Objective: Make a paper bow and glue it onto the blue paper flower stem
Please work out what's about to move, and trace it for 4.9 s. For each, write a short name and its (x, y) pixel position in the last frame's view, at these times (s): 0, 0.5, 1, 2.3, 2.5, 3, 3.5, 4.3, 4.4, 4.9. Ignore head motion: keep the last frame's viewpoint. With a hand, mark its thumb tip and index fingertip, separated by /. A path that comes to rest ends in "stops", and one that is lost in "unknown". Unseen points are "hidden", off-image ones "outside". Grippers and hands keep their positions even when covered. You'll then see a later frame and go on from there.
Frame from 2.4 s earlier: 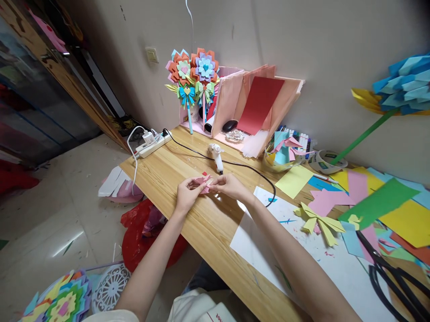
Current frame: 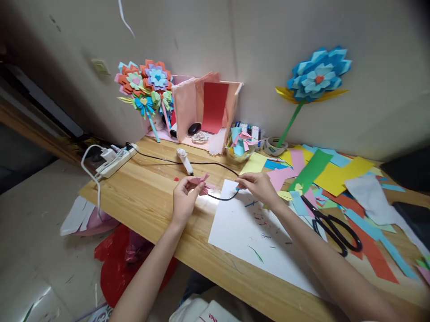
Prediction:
pink paper bow: (202, 185) (246, 184) (243, 185) (250, 186) (248, 188) (242, 185) (243, 185) (251, 191) (249, 190) (256, 199)
left hand: (204, 183)/(200, 182) (252, 185)/(248, 183) (246, 186)/(246, 185) (252, 188)/(251, 192) (254, 190)/(252, 193) (248, 185)/(247, 187) (247, 185)/(248, 187) (257, 194)/(256, 198) (254, 191)/(254, 196) (259, 198)/(261, 204)
right hand: (237, 180)/(236, 183) (284, 183)/(280, 183) (282, 176)/(272, 173) (259, 186)/(257, 184) (258, 190)/(258, 189) (267, 182)/(267, 181) (279, 179)/(276, 174) (274, 194)/(274, 197) (287, 185)/(286, 188) (300, 177)/(297, 179)

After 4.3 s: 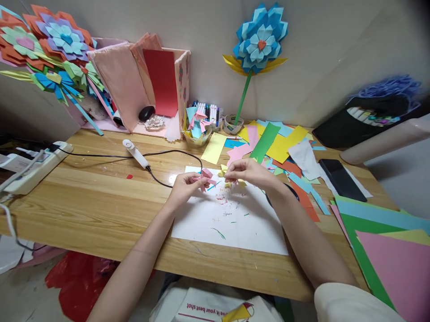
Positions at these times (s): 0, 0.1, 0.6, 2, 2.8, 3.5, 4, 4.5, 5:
pink paper bow: (205, 177) (203, 176) (211, 184) (234, 199) stops
left hand: (210, 179)/(212, 183) (207, 177)/(210, 181) (212, 183)/(217, 188) (241, 147)/(242, 149) (257, 149)/(256, 147) (257, 144)/(253, 148) (245, 135)/(241, 138) (248, 145)/(247, 148) (244, 136)/(242, 141)
right hand: (226, 176)/(228, 179) (236, 165)/(237, 168) (247, 154)/(246, 157) (255, 144)/(242, 139) (254, 140)/(241, 146) (251, 146)/(248, 145) (258, 142)/(254, 144) (260, 138)/(251, 142) (270, 130)/(245, 142)

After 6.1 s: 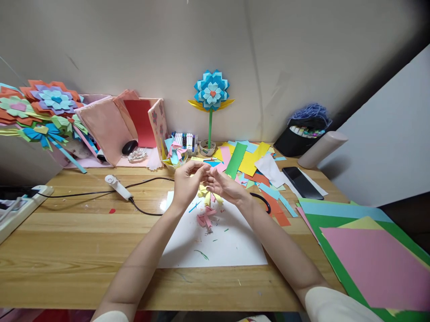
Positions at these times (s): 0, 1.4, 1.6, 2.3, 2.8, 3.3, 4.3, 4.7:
pink paper bow: (206, 218) (204, 222) (204, 219) (219, 199) (207, 204) (206, 208) (205, 207) (206, 205)
left hand: (209, 166)/(208, 168) (198, 212)/(198, 213) (201, 218)/(200, 216) (192, 195)/(191, 201) (211, 210)/(212, 213) (211, 210)/(213, 220) (207, 207)/(207, 209) (206, 206)/(205, 206)
right hand: (213, 168)/(201, 177) (211, 220)/(211, 213) (210, 219)/(211, 213) (219, 202)/(219, 201) (215, 211)/(210, 211) (213, 206)/(212, 206) (215, 209)/(214, 207) (214, 210)/(212, 211)

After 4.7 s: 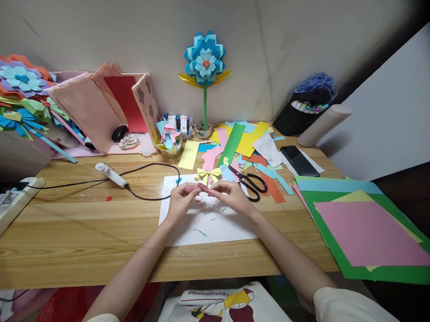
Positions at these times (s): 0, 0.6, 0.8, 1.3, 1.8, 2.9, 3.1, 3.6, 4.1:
pink paper bow: (201, 188) (198, 189) (198, 189) (201, 181) (200, 182) (235, 166) (235, 165) (223, 183) (220, 185)
yellow paper bow: (208, 174) (208, 174) (208, 174) (208, 174) (208, 174) (209, 174) (210, 174) (178, 173) (106, 210)
left hand: (202, 189)/(202, 188) (205, 192)/(203, 192) (206, 193)/(202, 190) (193, 178)/(200, 184) (199, 185)/(200, 186) unknown
right hand: (211, 192)/(208, 194) (209, 194)/(206, 196) (207, 194)/(206, 196) (212, 185)/(211, 187) (208, 192)/(211, 188) (242, 165)/(240, 165) (243, 164)/(240, 165) (228, 175)/(230, 176) (127, 186)/(131, 183)

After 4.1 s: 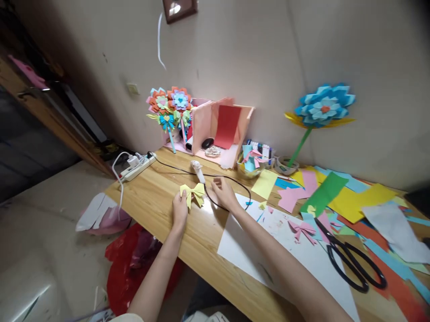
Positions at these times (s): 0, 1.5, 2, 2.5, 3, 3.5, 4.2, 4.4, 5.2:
pink paper bow: (302, 231) (302, 231) (302, 231) (302, 231) (302, 231) (324, 228) (304, 219) (303, 221) (299, 219)
yellow paper bow: (192, 193) (187, 193) (184, 191) (193, 203) (272, 196) (280, 203) (296, 215) (294, 216) (303, 214)
white hot glue gun: (198, 171) (210, 193) (215, 187) (198, 169) stops
left hand: (188, 189)/(191, 191) (181, 191)/(186, 194) (178, 191)/(182, 192) (186, 202)/(189, 200) (266, 192)/(264, 197) (272, 198)/(270, 207) (292, 212)/(288, 222) (293, 213)/(291, 221) (302, 221)/(294, 217)
right hand: (214, 184)/(214, 182) (210, 204)/(210, 204) (212, 198)/(211, 199) (196, 176)/(198, 173) (309, 215)/(308, 215) (331, 227)/(326, 226) (315, 219)/(312, 218) (315, 220)/(311, 218) (314, 224)/(326, 210)

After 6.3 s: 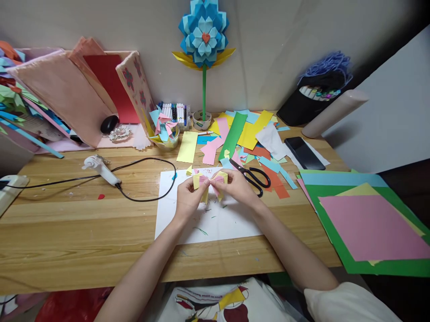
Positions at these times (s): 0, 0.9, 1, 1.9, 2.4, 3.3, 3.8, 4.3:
pink paper bow: (210, 182) (209, 181) (209, 182) (211, 171) (198, 144) stops
yellow paper bow: (210, 185) (209, 184) (209, 184) (210, 173) (197, 146) stops
green paper strip: (232, 137) (232, 137) (232, 137) (232, 137) (232, 137) (243, 159) (253, 180) (248, 185)
left hand: (209, 181)/(209, 183) (209, 182)/(207, 183) (209, 182)/(207, 183) (196, 171)/(202, 177) (194, 174)/(199, 179) (201, 177)/(204, 182) (222, 191)/(220, 183) (210, 190)/(204, 180)
right hand: (211, 183)/(213, 183) (212, 180)/(213, 184) (212, 180)/(213, 184) (219, 167)/(220, 170) (202, 136)/(203, 140) unknown

